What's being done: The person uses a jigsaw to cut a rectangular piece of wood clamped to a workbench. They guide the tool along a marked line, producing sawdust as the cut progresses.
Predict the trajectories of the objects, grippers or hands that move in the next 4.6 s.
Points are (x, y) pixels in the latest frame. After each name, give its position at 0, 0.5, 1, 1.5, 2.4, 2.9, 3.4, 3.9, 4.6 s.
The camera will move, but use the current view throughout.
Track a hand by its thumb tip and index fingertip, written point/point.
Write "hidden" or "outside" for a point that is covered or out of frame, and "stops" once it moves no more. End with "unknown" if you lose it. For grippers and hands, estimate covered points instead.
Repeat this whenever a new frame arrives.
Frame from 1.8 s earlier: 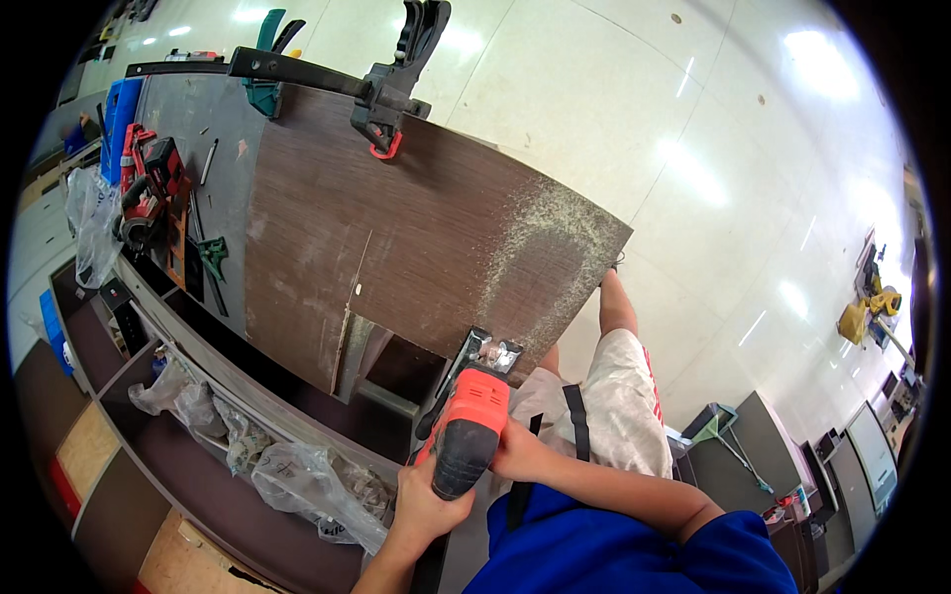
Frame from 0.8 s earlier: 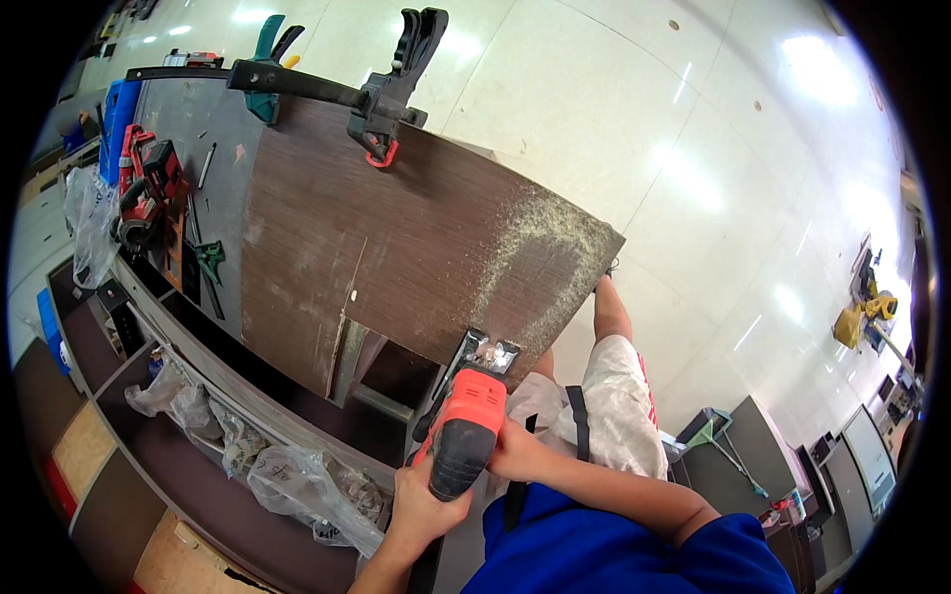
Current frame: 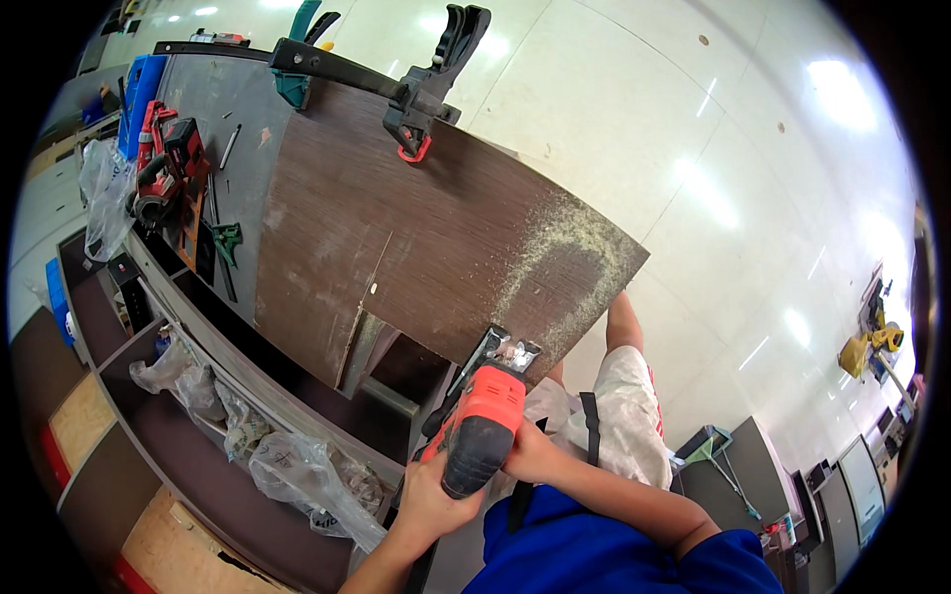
red and black cordless jigsaw: (481, 420) (484, 417) (486, 415) (489, 414) (490, 412) (493, 411) (495, 410) stops
left hand: (477, 480)/(472, 456) (478, 479)/(475, 451) (479, 478)/(476, 454) (484, 479)/(478, 454) (486, 476)/(479, 457) (491, 475)/(483, 453) stops
right hand: (477, 453)/(464, 412) (481, 450)/(467, 411) (480, 450)/(470, 408) (482, 449)/(472, 409) (485, 448)/(473, 408) (486, 445)/(477, 403) (488, 445)/(478, 403) (489, 444)/(480, 400) (493, 441)/(484, 397)

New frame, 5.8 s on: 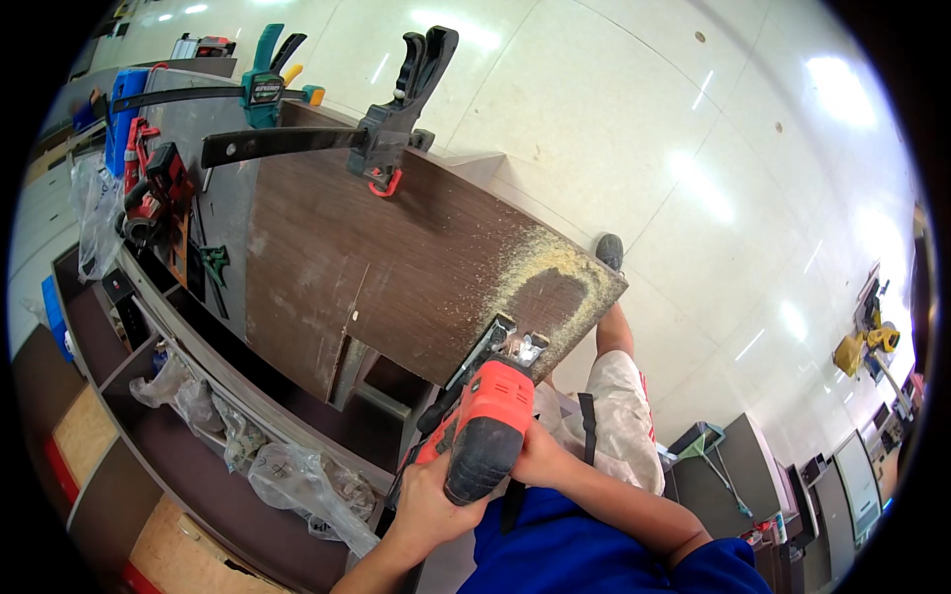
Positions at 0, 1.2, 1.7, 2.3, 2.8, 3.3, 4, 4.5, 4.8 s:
red and black cordless jigsaw: (486, 420) (491, 414) (493, 410) (497, 407) (498, 405) stops
left hand: (482, 485)/(477, 464) (493, 478)/(484, 458) (491, 476)/(483, 455) (492, 473)/(484, 456) (495, 471)/(487, 449) (493, 472)/(490, 442) (499, 471)/(488, 444) (497, 476)/(489, 441) (510, 475)/(495, 441)
right hand: (480, 453)/(470, 413) (484, 451)/(473, 405) (484, 446)/(473, 399) (489, 442)/(477, 392) (491, 441)/(480, 390) (492, 443)/(480, 392) stops

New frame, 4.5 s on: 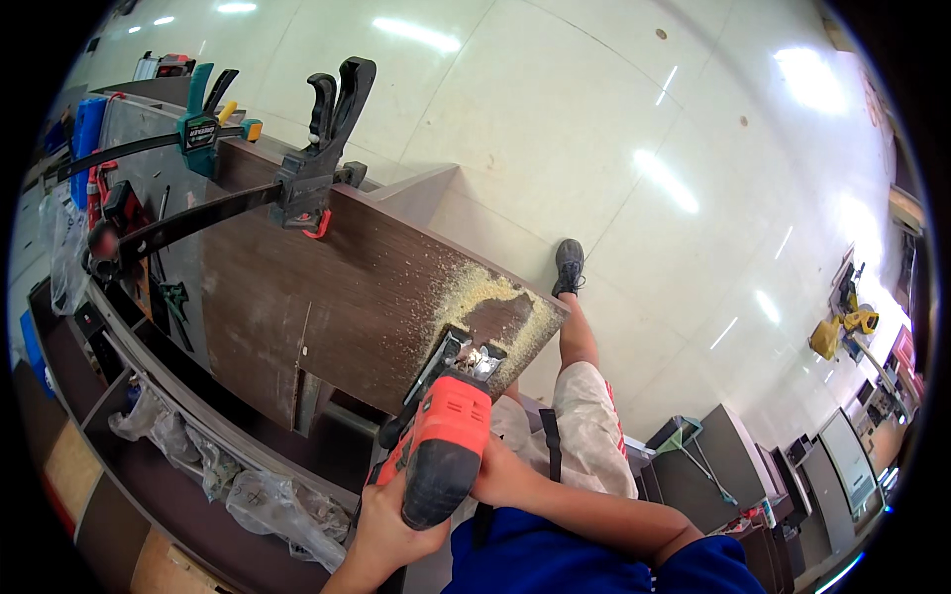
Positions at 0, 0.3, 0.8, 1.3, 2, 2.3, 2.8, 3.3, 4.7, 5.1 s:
left hand: (448, 507)/(437, 474) (459, 506)/(443, 474) (455, 511)/(443, 480) (451, 518)/(441, 481) (458, 509)/(445, 481) (463, 514)/(444, 466) (457, 504)/(437, 463) (438, 506)/(436, 494) (439, 510)/(434, 476) (444, 508)/(438, 477)
right hand: (437, 468)/(426, 429) (443, 473)/(429, 432) (444, 479)/(429, 442) (443, 480)/(430, 442) (449, 470)/(437, 426) (452, 469)/(437, 427) (449, 466)/(431, 431) (441, 461)/(445, 400) (443, 458)/(441, 394) (438, 458)/(436, 403)

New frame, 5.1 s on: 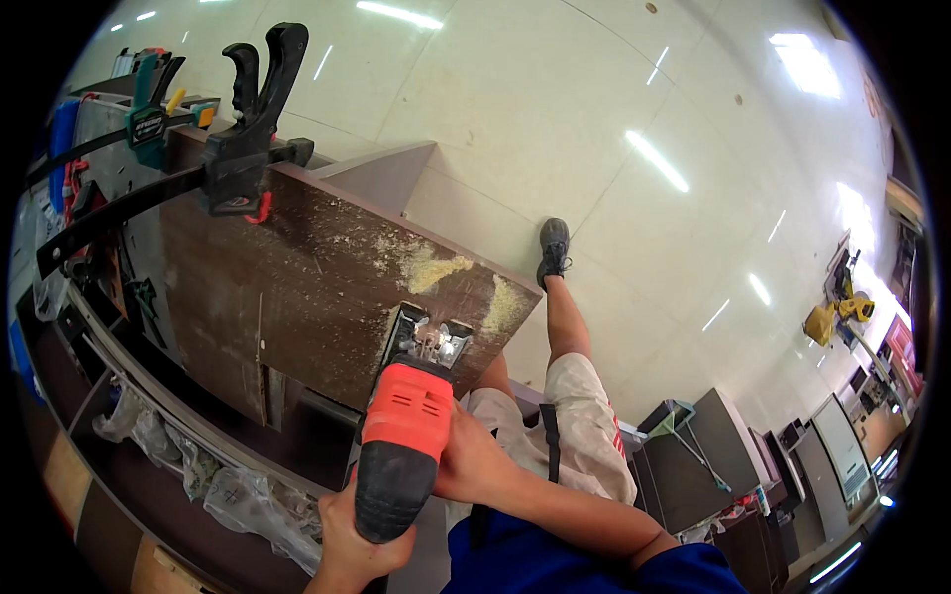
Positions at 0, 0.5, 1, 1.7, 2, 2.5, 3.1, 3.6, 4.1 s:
red and black cordless jigsaw: (406, 432) (407, 427) (407, 427) (409, 424) (409, 423) (410, 420) (413, 418) (422, 418) (432, 421)
left hand: (405, 517)/(398, 483) (408, 515)/(399, 487) (405, 510)/(397, 493) (411, 514)/(400, 482) (410, 512)/(402, 488) (413, 514)/(401, 481) (411, 505)/(403, 491) (432, 509)/(420, 474) (440, 515)/(415, 466)
right hand: (401, 460)/(396, 401) (400, 460)/(393, 404) (401, 460)/(393, 402) (402, 460)/(397, 397) (402, 458)/(399, 394) (402, 455)/(398, 391) (409, 452)/(397, 387) (410, 453)/(393, 412) (421, 458)/(404, 413)

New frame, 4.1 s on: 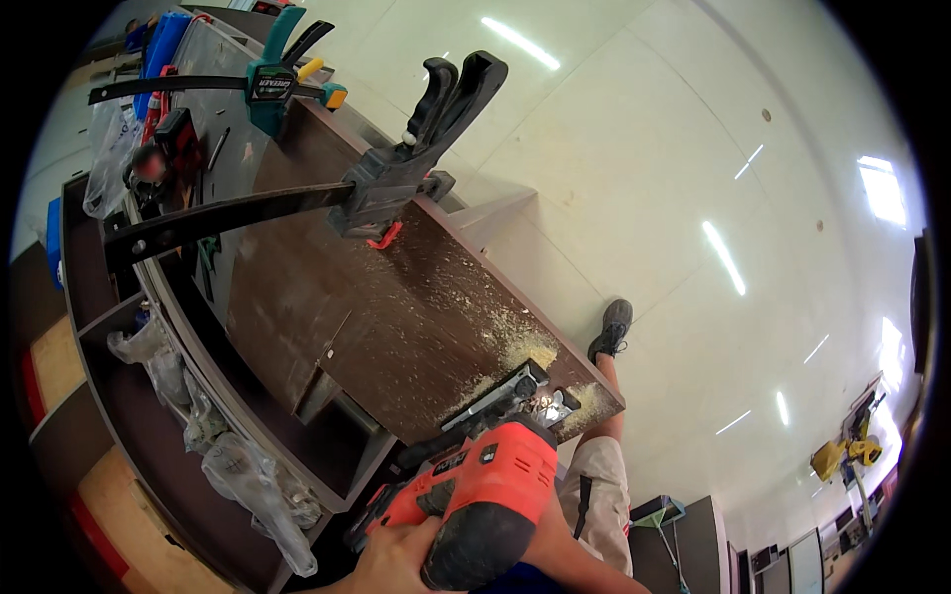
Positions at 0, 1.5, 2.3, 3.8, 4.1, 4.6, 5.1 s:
red and black cordless jigsaw: (492, 487) (500, 488) (503, 486) (513, 481) (515, 480) stops
left hand: (473, 569)/(466, 524) (478, 573)/(478, 532) (480, 572)/(476, 537) (488, 573)/(483, 538) (489, 573)/(485, 537) (495, 573)/(488, 535) (504, 574)/(494, 532)
right hand: (467, 514)/(467, 473) (477, 528)/(478, 485) (478, 527)/(480, 483) (484, 518)/(486, 478) (490, 523)/(493, 480) (490, 519)/(493, 472) (494, 519)/(495, 472)

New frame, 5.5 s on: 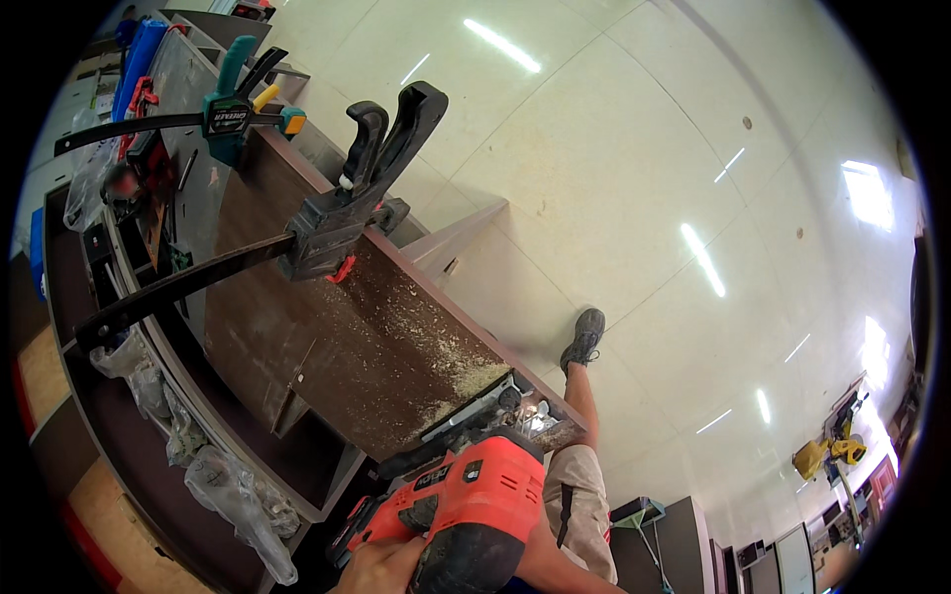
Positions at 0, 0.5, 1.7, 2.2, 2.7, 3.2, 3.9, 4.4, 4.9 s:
red and black cordless jigsaw: (475, 500) (475, 497) (396, 508) (370, 516) (375, 587) (683, 590) (709, 465) (674, 477) (677, 478)
left hand: (463, 591)/(451, 553) (463, 588)/(453, 552) (382, 569)/(383, 555) (359, 568)/(351, 550) outside outside (488, 475)/(493, 456) (486, 458)/(505, 443) (535, 465)/(552, 451)
right hand: (451, 532)/(453, 491) (455, 529)/(455, 488) (392, 532)/(418, 475) (377, 527)/(373, 505) outside/(405, 584) outside/(666, 559) (709, 512)/(713, 491) (673, 544)/(685, 520) (670, 548)/(686, 523)

